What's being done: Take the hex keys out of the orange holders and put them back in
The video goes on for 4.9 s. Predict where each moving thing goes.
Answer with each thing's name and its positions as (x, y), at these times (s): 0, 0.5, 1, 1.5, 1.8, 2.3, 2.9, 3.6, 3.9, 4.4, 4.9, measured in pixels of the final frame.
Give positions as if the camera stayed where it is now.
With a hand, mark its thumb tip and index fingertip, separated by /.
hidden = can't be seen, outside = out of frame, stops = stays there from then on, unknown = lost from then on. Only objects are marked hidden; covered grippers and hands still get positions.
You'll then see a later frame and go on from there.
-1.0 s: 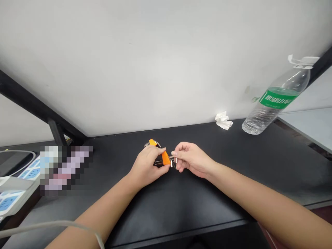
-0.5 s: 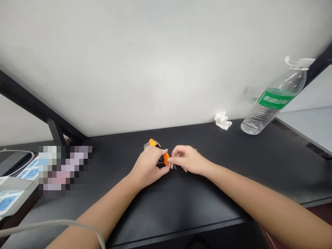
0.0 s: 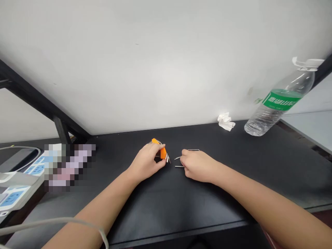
orange hex key holder: (163, 154) (165, 157) (169, 161) (169, 163) (165, 158) (165, 157) (165, 160) (166, 160) (167, 160) (168, 163) (168, 163)
left hand: (162, 158)/(165, 148) (165, 162)/(167, 152) (170, 164)/(171, 158) (170, 166)/(171, 162) (165, 163)/(167, 152) (165, 162)/(168, 151) (166, 165)/(168, 153) (167, 165)/(169, 154) (168, 165)/(169, 155) (168, 166)/(170, 156) (168, 167)/(171, 157)
right hand: (188, 165)/(188, 167) (182, 160)/(181, 163) (170, 157)/(176, 158) (175, 164)/(177, 165) (187, 160)/(188, 161) (187, 160)/(189, 163) (189, 160)/(190, 165) (183, 160)/(176, 164) (181, 162)/(175, 164) (179, 161)/(175, 162) (178, 161)/(176, 163)

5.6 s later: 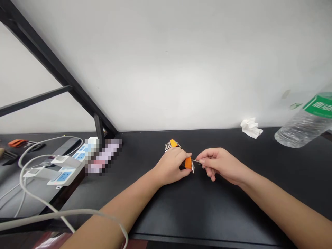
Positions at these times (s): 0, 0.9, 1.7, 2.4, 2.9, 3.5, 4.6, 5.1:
orange hex key holder: (188, 163) (192, 166) (185, 157) (188, 161) (189, 160) stops
silver hex key: hidden hidden (203, 166) (195, 158) (195, 158) hidden hidden hidden
left hand: (188, 167)/(191, 158) (193, 171)/(195, 163) (184, 163)/(188, 151) (188, 165)/(193, 155) stops
right hand: (198, 161)/(197, 162) (189, 166)/(197, 166) (211, 168)/(211, 171) (202, 160)/(201, 165) (199, 158)/(195, 159) (207, 156)/(206, 157) (203, 163)/(203, 164) (202, 163)/(203, 166)

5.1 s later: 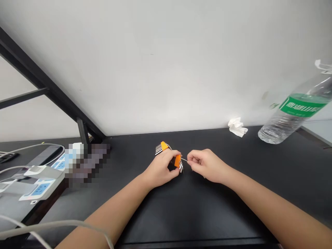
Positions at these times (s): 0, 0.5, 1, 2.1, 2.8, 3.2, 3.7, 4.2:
orange hex key holder: (177, 161) (183, 171) (182, 173) (180, 163) (168, 157) (177, 163) (178, 165) (180, 168)
thin silver hex key: hidden hidden hidden hidden (194, 167) (185, 157) (184, 158) (185, 161)
left hand: (177, 167)/(181, 156) (184, 178)/(187, 165) (128, 142)/(113, 135) (177, 167)/(184, 154) (170, 161)/(174, 150) (176, 168)/(182, 154) (178, 169)/(183, 156) (180, 171)/(185, 161)
right hand: (191, 165)/(192, 167) (182, 165)/(185, 167) (186, 173)/(186, 173) (185, 161)/(185, 153) (202, 167)/(202, 171) (194, 161)/(192, 163) (193, 160)/(190, 164) (192, 164)/(192, 169)

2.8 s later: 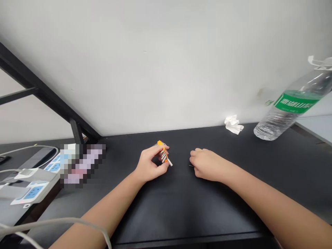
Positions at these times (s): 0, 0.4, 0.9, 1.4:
orange hex key holder: (164, 156) (173, 162) (174, 164) (176, 167)
thin silver hex key: (191, 165) (181, 156) (180, 157) (180, 160)
left hand: (166, 160)/(169, 149) (172, 167)/(178, 152) (174, 168)/(179, 155) (176, 170)/(181, 160)
right hand: (199, 165)/(199, 169) (190, 160)/(188, 161) (189, 159)/(185, 163) (188, 162)/(188, 168)

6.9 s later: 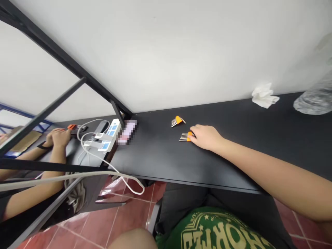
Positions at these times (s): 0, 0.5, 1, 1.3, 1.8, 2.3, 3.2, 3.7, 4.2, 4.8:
orange hex key holder: (189, 137) (203, 125) (202, 122) (207, 118) (207, 119) (207, 119) (207, 119) (207, 119) (207, 119) (205, 112)
orange hex key holder: (178, 120) (178, 120) (178, 120) (176, 119) (185, 126) (186, 126) (186, 129) (183, 131) stops
bunch of silver hex keys: hidden hidden hidden hidden hidden (191, 127) (191, 129) (192, 129) (196, 133) (198, 133)
right hand: (189, 134)/(193, 134) (203, 120)/(203, 120) (203, 119)/(203, 121) (209, 114)/(207, 115) (189, 133)/(185, 127) (194, 128)/(193, 130) (195, 130)/(198, 135) (197, 131)/(200, 137) (202, 135)/(211, 139) (204, 121)/(201, 118)

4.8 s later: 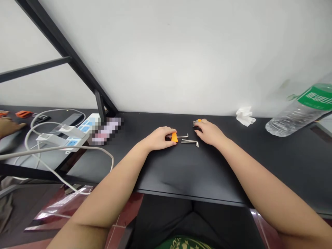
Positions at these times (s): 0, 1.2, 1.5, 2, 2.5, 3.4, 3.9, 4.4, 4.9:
orange hex key holder: (174, 138) (197, 89) (179, 104) (180, 133) (181, 132) (175, 129) (177, 130) (184, 136) (173, 131)
left hand: (176, 143)/(178, 133) (202, 95)/(197, 88) (182, 111)/(181, 101) (181, 138)/(183, 126) (183, 139)/(185, 126) (176, 135)/(177, 124) (178, 136)/(180, 125) (185, 142)/(188, 132) (175, 136)/(174, 130)
right hand: (196, 130)/(193, 127) (194, 143)/(194, 142) (192, 143)/(193, 145) (194, 141)/(192, 142) (184, 132)/(185, 136) (192, 137)/(192, 137) (191, 141)/(190, 142) (184, 131)/(187, 137) (193, 129)/(195, 135)

